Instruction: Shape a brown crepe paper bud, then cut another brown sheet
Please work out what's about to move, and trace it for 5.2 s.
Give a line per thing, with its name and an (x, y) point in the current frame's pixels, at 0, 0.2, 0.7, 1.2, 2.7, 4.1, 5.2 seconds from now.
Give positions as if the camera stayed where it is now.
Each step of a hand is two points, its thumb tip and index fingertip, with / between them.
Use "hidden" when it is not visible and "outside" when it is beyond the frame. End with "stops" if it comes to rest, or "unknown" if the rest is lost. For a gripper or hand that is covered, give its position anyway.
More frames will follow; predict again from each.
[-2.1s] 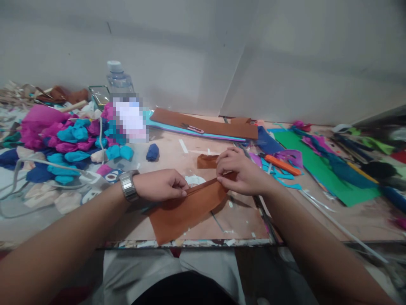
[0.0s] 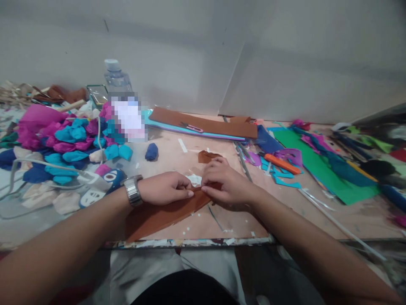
left hand: (195, 195)/(182, 199) (195, 195)/(181, 199) (200, 190)/(184, 198) (197, 191)/(187, 198) (193, 190)/(188, 197) (197, 186)/(190, 196) (190, 184)/(190, 188)
right hand: (203, 188)/(204, 190) (201, 192)/(200, 192) (199, 188)/(199, 191) (198, 187)/(198, 189) (198, 187)/(193, 189) (200, 185)/(199, 189) (201, 185)/(201, 187)

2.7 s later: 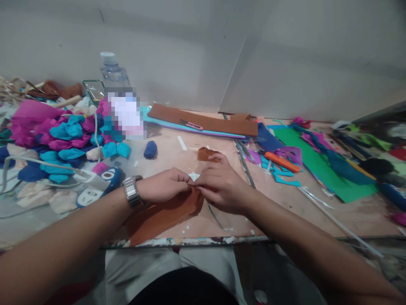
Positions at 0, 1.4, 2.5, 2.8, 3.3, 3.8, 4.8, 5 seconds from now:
left hand: (193, 189)/(188, 196) (197, 184)/(190, 194) (190, 182)/(189, 186) (191, 184)/(191, 188) (192, 182)/(190, 188) (196, 183)/(193, 190) (197, 186)/(187, 194) (198, 186)/(186, 195)

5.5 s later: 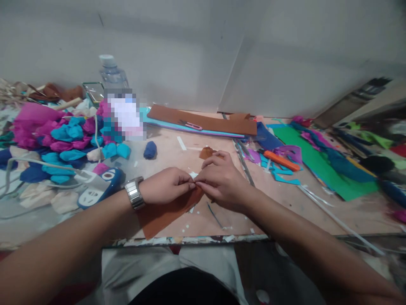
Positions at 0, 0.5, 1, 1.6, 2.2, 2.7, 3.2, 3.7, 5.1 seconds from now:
left hand: (197, 185)/(185, 195) (197, 183)/(193, 192) (190, 187)/(187, 194) (196, 182)/(186, 193) (199, 182)/(184, 192) (195, 182)/(187, 193) (196, 180)/(189, 193) (196, 179)/(189, 189) (194, 180)/(190, 187)

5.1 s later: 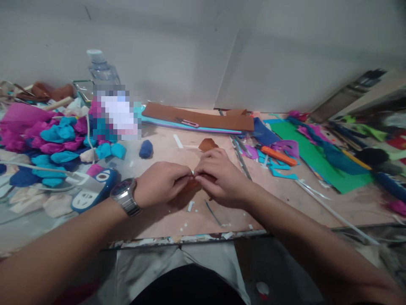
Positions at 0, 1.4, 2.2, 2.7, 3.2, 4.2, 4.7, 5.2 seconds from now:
brown crepe paper strip: (191, 189) (192, 190) (191, 191) (190, 191) (191, 194) (188, 198) (189, 195) (191, 189)

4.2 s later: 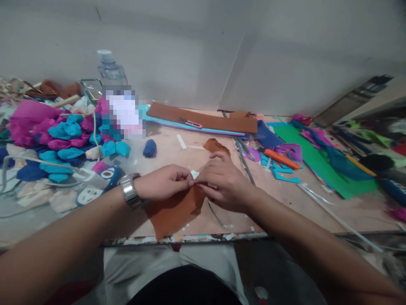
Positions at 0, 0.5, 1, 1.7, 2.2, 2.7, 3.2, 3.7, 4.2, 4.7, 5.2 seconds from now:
brown crepe paper strip: (191, 197) (191, 194) (193, 189) (196, 187) (196, 188) (198, 191) (197, 190) (198, 190) (196, 194) (200, 197) (201, 195)
left hand: (198, 184)/(189, 191) (197, 181)/(190, 189) (191, 177)/(190, 184) (192, 176)/(190, 181) (195, 176)/(190, 182) (195, 185)/(191, 188) (196, 184)/(193, 189) (194, 182)/(188, 190) (194, 187)/(182, 195) (192, 198)/(175, 199) (192, 208)/(179, 207)
right hand: (200, 183)/(194, 185) (199, 180)/(196, 182) (197, 177)/(196, 178) (198, 175)/(198, 178) (198, 176)/(199, 181) (199, 179)/(199, 183) (199, 182)/(200, 185) (202, 181)/(202, 183) (203, 182)/(204, 185) (208, 182)/(209, 185) (213, 177)/(213, 180)

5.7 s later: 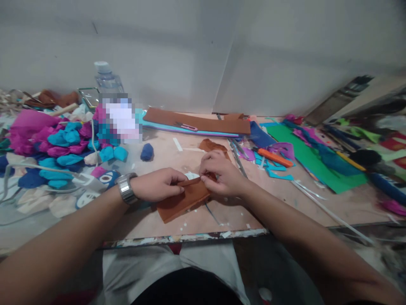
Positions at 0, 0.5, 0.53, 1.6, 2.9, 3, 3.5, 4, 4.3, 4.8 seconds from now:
brown crepe paper strip: (194, 192) (191, 195) (191, 195) (190, 197) stops
left hand: (187, 193)/(183, 197) (195, 185)/(185, 194) (195, 185)/(184, 195) (192, 185)/(182, 194) (193, 182)/(182, 192) (193, 182)/(183, 192) (189, 184)/(187, 192) (193, 184)/(187, 191) (194, 179)/(186, 189) (191, 180)/(188, 189)
right hand: (203, 177)/(202, 180) (194, 183)/(193, 185) (194, 182)/(194, 185) (194, 183)/(194, 185) (193, 180)/(192, 180) (193, 180)/(193, 180) (195, 181)/(192, 182) (196, 181)/(188, 181) (196, 181)/(189, 183) (193, 179)/(192, 181)

